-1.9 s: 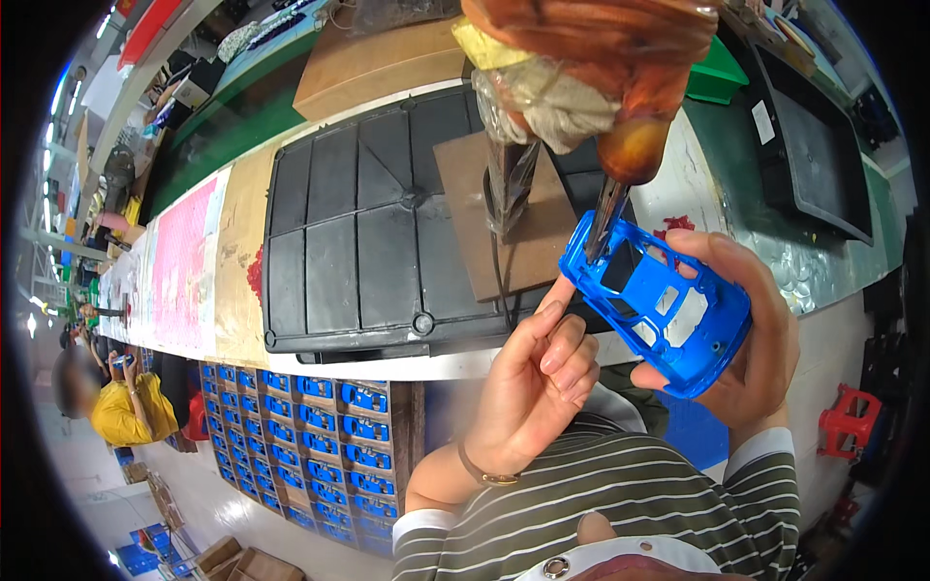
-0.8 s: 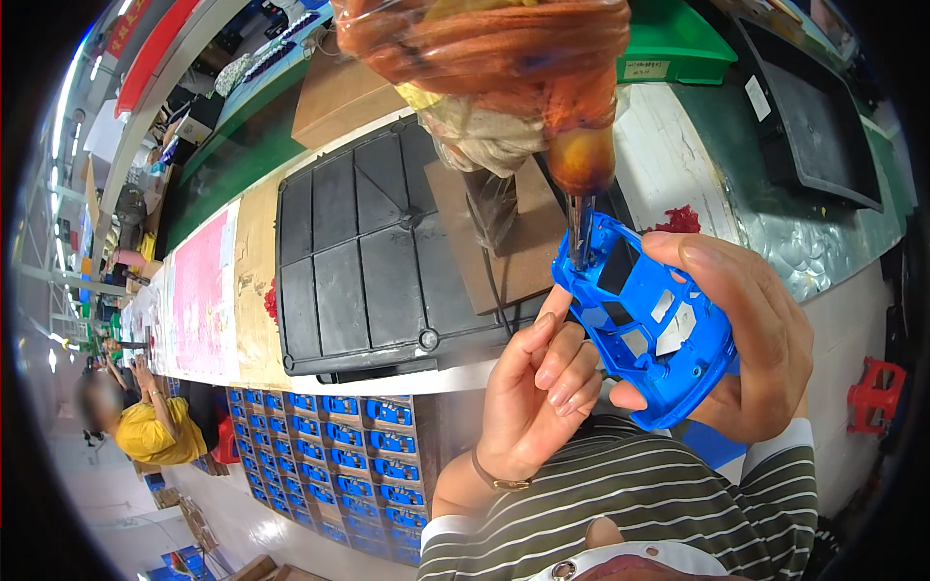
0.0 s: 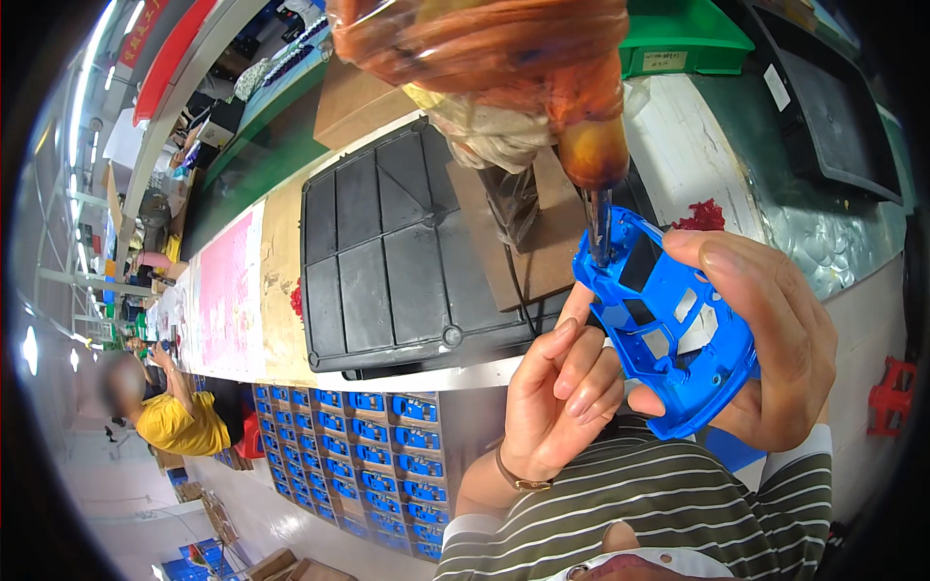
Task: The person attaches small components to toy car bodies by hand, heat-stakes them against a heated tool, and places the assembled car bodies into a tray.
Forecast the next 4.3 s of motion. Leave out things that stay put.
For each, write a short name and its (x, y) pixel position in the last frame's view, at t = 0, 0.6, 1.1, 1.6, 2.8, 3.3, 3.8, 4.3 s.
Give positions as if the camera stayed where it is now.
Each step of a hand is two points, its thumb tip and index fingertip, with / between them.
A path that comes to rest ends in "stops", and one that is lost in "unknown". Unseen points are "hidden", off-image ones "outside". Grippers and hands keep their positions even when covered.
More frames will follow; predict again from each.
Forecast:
blue toy car body: (664, 320) (665, 318) (667, 317) (666, 321) (682, 327) (639, 511) (374, 501) (350, 510)
left hand: (567, 322)/(593, 279) (548, 334)/(596, 310) (554, 332)/(596, 289) (567, 335)/(589, 280) (568, 315)/(626, 301) (591, 449)/(631, 458) (379, 523)/(375, 508) (353, 505)/(343, 519)

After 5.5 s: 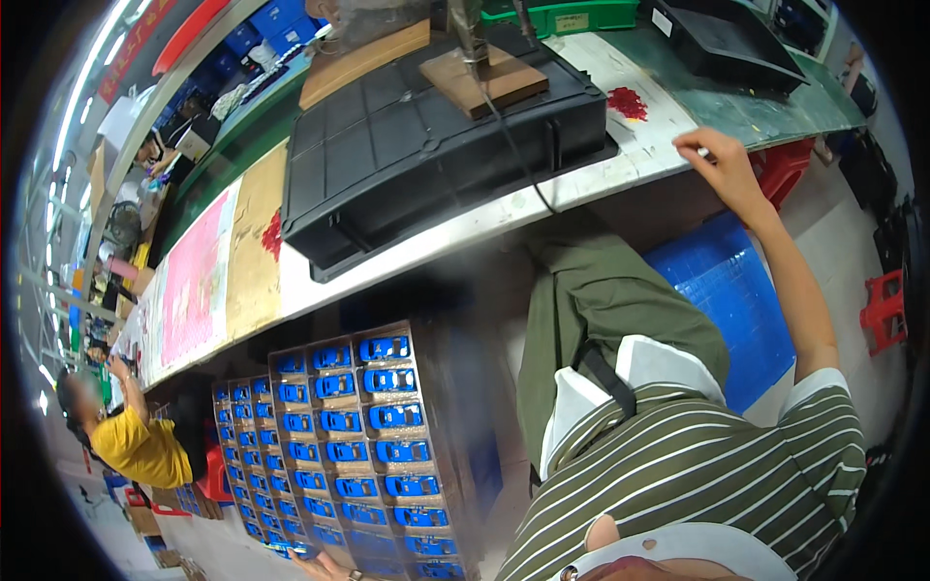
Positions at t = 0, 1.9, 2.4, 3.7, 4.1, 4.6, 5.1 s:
blue toy car body: (291, 549) (624, 267) (616, 270) (623, 278) (665, 303) (698, 290) (685, 207)
small red taillight piece: hidden (660, 275) (650, 275) (638, 295) (663, 346) (672, 336) hidden
left hand: (303, 555)/(297, 556) (601, 248)/(626, 257) (598, 252)/(620, 259) (588, 263)/(622, 261) (631, 279)/(675, 281) (666, 248)/(721, 274) (661, 254)/(623, 207)
right hand: (685, 155)/(678, 144) (668, 275)/(667, 267) (657, 275)/(659, 262) (664, 255)/(649, 223) (689, 292)/(648, 258) (726, 235)/(697, 246) (715, 169)/(698, 179)

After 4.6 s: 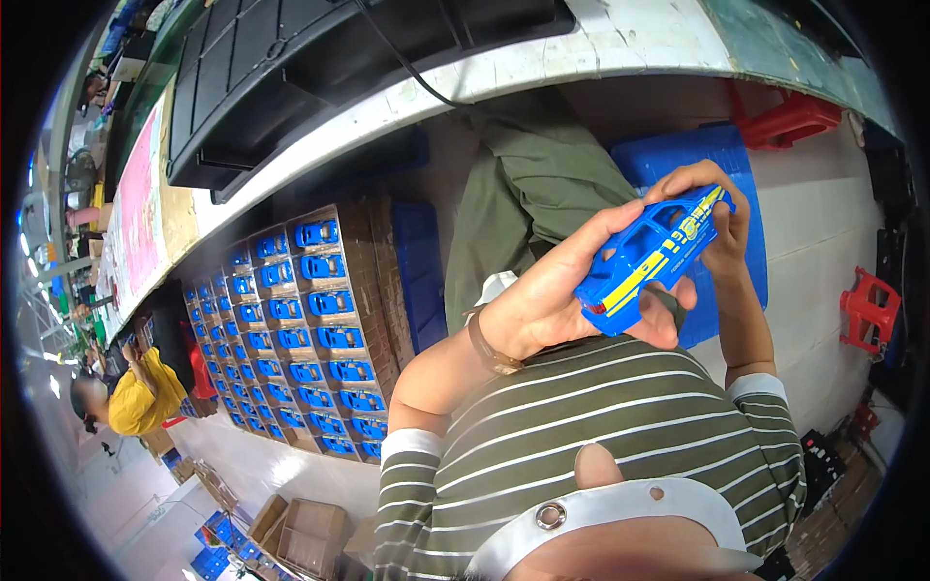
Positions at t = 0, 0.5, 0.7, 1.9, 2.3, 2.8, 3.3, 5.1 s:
blue toy car body: (651, 259) (661, 146) (631, 104) outside outside outside stops
left hand: (619, 190)/(691, 249) (598, 210)/(547, 129) (549, 154)/(496, 77) outside outside outside outside outside
right hand: (717, 202)/(672, 193) (730, 105)/(700, 106) (728, 80)/(688, 38) unknown

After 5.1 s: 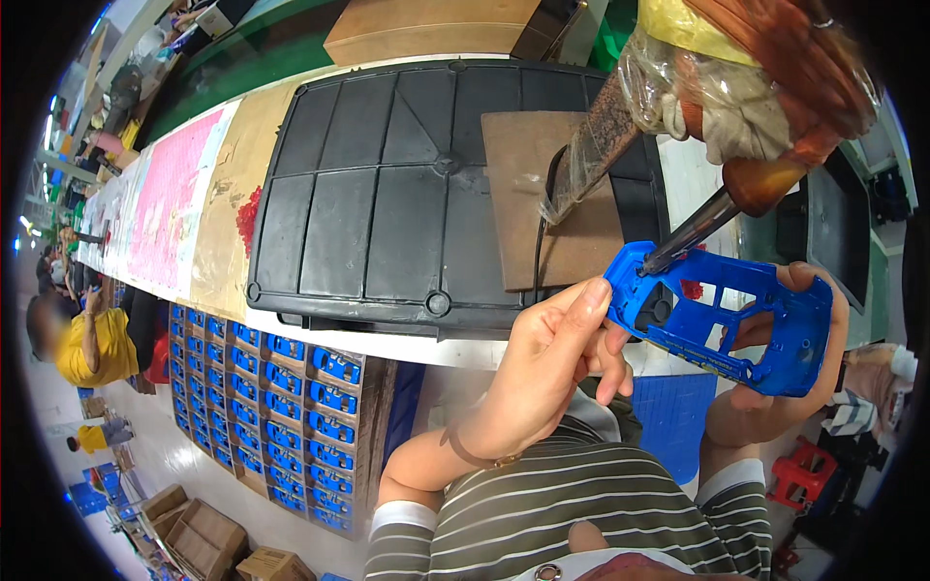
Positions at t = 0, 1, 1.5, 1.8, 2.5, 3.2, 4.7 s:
left hand: (590, 280)/(628, 327) (596, 280)/(634, 327) (597, 277)/(641, 326) (583, 272)/(626, 318) (599, 277)/(641, 325) (588, 267)/(637, 309) (594, 283)/(635, 327)
right hand: (704, 414)/(799, 268) (719, 420)/(808, 260) (721, 427)/(812, 263) (712, 405)/(796, 254) (721, 426)/(811, 257) (705, 421)/(788, 243) (736, 437)/(786, 260)

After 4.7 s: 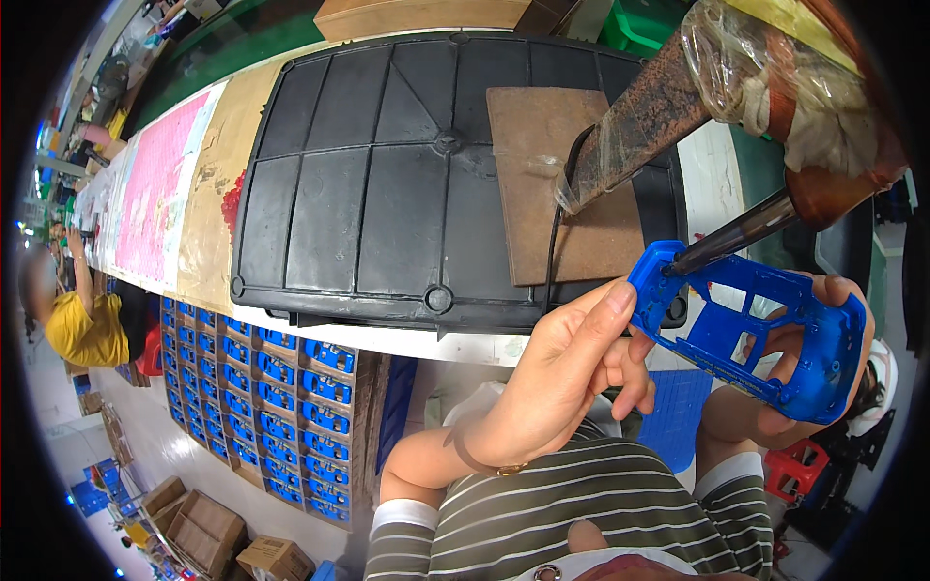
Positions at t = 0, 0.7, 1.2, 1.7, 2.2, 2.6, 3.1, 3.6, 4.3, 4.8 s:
blue toy car body: (748, 328) (750, 326) (734, 332) (653, 409) (678, 402) (685, 331) (675, 359) (670, 403) (638, 456) (635, 447)
small red taillight piece: hidden hidden hidden hidden hidden hidden (187, 278) hidden hidden (582, 445)
left hand: (614, 281)/(654, 329) (613, 271)/(655, 319) (627, 293)/(662, 329) (605, 418)/(637, 373) (213, 267)/(205, 258) (250, 222)/(250, 223) (170, 269)/(172, 259) (261, 444)/(256, 407) (546, 441)/(557, 431) (568, 451)/(580, 437)
right hand: (746, 440)/(810, 265) (741, 450)/(796, 276) (745, 404)/(808, 288) (711, 440)/(656, 375) (713, 428)/(663, 378) (689, 320)/(651, 310) (717, 389)/(668, 324) (710, 436)/(661, 363) (677, 495)/(644, 401) (656, 492)/(654, 395)

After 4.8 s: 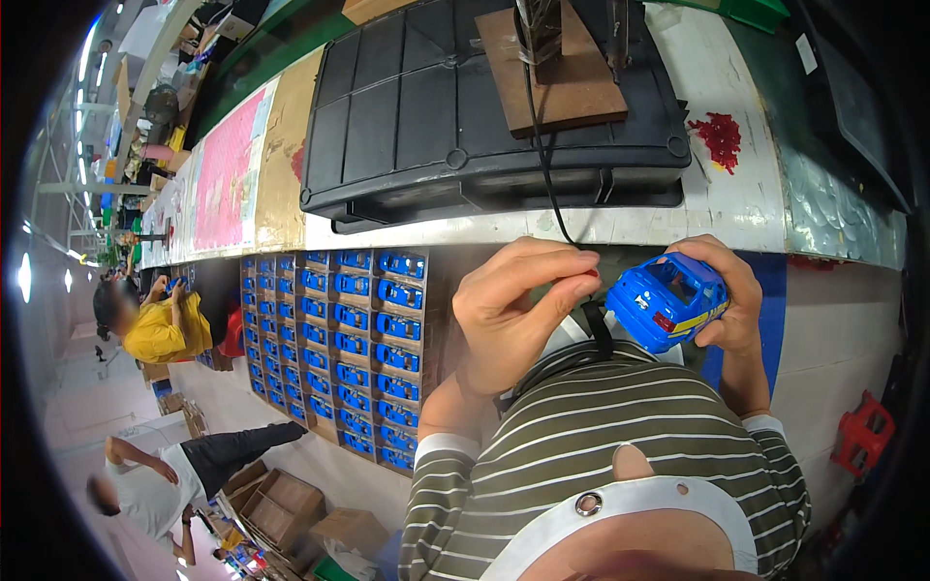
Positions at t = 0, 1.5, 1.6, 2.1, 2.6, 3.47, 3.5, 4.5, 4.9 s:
blue toy car body: (667, 301) (656, 305) (656, 307) (645, 298) (636, 302) (626, 314) (625, 314) (651, 289) (657, 257)
small red taillight piece: (663, 322) (680, 295) (681, 297) (665, 285) (657, 296) (636, 313) (635, 313) (676, 276) (662, 197)
small red taillight piece: (594, 272) hidden (635, 304) (614, 295) (606, 297) (587, 311) (586, 312) (612, 283) hidden
left hand: (584, 283)/(587, 257) (620, 319)/(631, 296) (625, 315)/(633, 296) (610, 302)/(621, 293) (599, 305)/(605, 294) (580, 324)/(589, 304) (578, 326)/(587, 307) (601, 299)/(610, 272) (630, 271)/(609, 211)
right hand: (699, 355)/(679, 245) (700, 323)/(626, 271) (697, 324)/(625, 272) (687, 312)/(616, 267) (677, 315)/(614, 268) (674, 310)/(608, 275) (673, 310)/(607, 276) (696, 296)/(613, 261) (722, 264)/(646, 216)

